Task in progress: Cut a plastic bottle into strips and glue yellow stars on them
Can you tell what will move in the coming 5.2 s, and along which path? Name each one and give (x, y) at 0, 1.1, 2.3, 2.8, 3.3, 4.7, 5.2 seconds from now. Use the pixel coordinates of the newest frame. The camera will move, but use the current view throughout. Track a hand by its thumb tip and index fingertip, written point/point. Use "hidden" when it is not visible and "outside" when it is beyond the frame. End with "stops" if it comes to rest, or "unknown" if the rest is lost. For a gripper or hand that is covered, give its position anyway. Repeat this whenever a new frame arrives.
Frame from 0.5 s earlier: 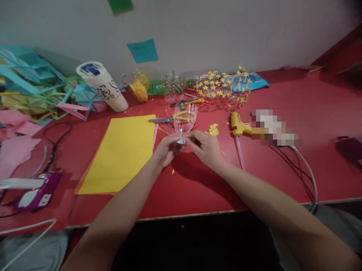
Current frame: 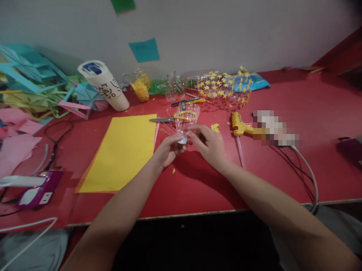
right hand: (192, 133)/(186, 133) (185, 140)/(182, 142) (192, 134)/(187, 131) (190, 134)/(187, 130) (187, 137)/(187, 140) (191, 135)/(186, 132) (190, 134)/(186, 131)

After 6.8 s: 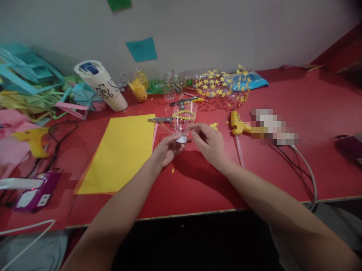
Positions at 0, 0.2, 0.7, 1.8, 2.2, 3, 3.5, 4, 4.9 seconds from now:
right hand: (193, 132)/(186, 130) (191, 132)/(184, 131) (189, 133)/(187, 132) (189, 133)/(192, 136) (190, 134)/(194, 131) (188, 135)/(188, 137) (185, 137)/(183, 143) (190, 134)/(186, 134) (191, 132)/(186, 131)

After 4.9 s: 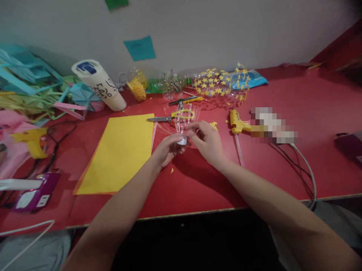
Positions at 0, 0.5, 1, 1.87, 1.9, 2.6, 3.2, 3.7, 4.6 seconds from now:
left hand: (184, 138)/(185, 141) (182, 134)/(182, 138) (180, 133)/(179, 138) (183, 137)/(186, 139) (183, 137)/(186, 139) (185, 138)/(184, 142) (185, 139)/(185, 142) (180, 133)/(181, 137) (176, 132)/(181, 135)
right hand: (190, 132)/(185, 130) (187, 134)/(185, 138) (184, 138)/(182, 142) (190, 132)/(184, 132) (190, 132)/(184, 132) (189, 134)/(185, 126) (188, 135)/(183, 126) (186, 136)/(187, 136) (191, 141)/(190, 133)

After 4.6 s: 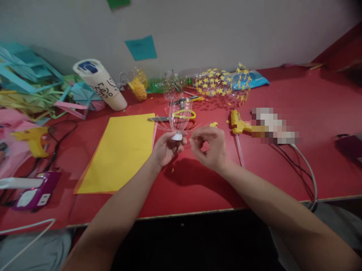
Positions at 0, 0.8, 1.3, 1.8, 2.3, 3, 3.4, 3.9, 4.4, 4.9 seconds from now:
left hand: (176, 131)/(181, 135) (178, 134)/(180, 135) (181, 133)/(183, 137) (182, 135)/(185, 138) (180, 132)/(183, 137) (181, 134)/(183, 136) (181, 135)/(184, 137) (182, 136)/(186, 137) (183, 137)/(186, 141) (180, 133)/(182, 138)
right hand: (191, 141)/(190, 133) (190, 137)/(183, 132) (191, 136)/(182, 128) (190, 133)/(186, 127) (188, 134)/(183, 137) (188, 134)/(184, 136) (190, 133)/(185, 132) (190, 133)/(186, 130) (189, 134)/(184, 128) (185, 138)/(181, 137)

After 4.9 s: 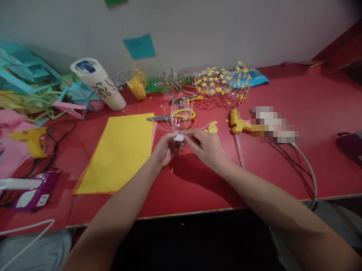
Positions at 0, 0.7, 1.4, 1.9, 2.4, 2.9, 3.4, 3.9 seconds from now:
clear plastic bottle top cut into strips: (179, 129) (176, 128) (168, 128) (168, 128) (167, 125) (168, 128) (166, 118) (165, 117)
left hand: (179, 132)/(181, 137) (175, 133)/(180, 134) (175, 133)/(171, 122) (174, 132)/(168, 124) (175, 132)/(170, 125) (175, 133)/(172, 125) (173, 125)/(169, 117) (168, 127)/(170, 123)
right hand: (185, 137)/(180, 136) (189, 140)/(181, 139) (192, 126)/(189, 132) (196, 123)/(194, 133) (183, 140)/(176, 137) (180, 138)/(174, 137) (202, 109)/(192, 112) (181, 104)/(176, 108)

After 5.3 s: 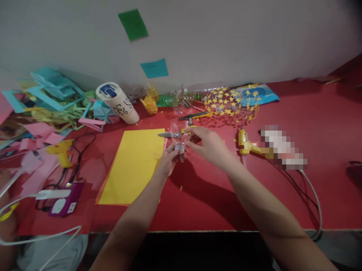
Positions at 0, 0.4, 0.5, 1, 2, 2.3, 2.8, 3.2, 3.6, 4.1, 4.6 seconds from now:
right hand: (187, 142)/(181, 135) (185, 144)/(184, 147) (185, 145)/(184, 149) (183, 145)/(184, 150) (184, 145)/(183, 151) (183, 146)/(182, 150) (192, 136)/(189, 142) (185, 142)/(183, 145) (183, 145)/(183, 149) (181, 148)/(181, 152) (180, 152)/(180, 157)

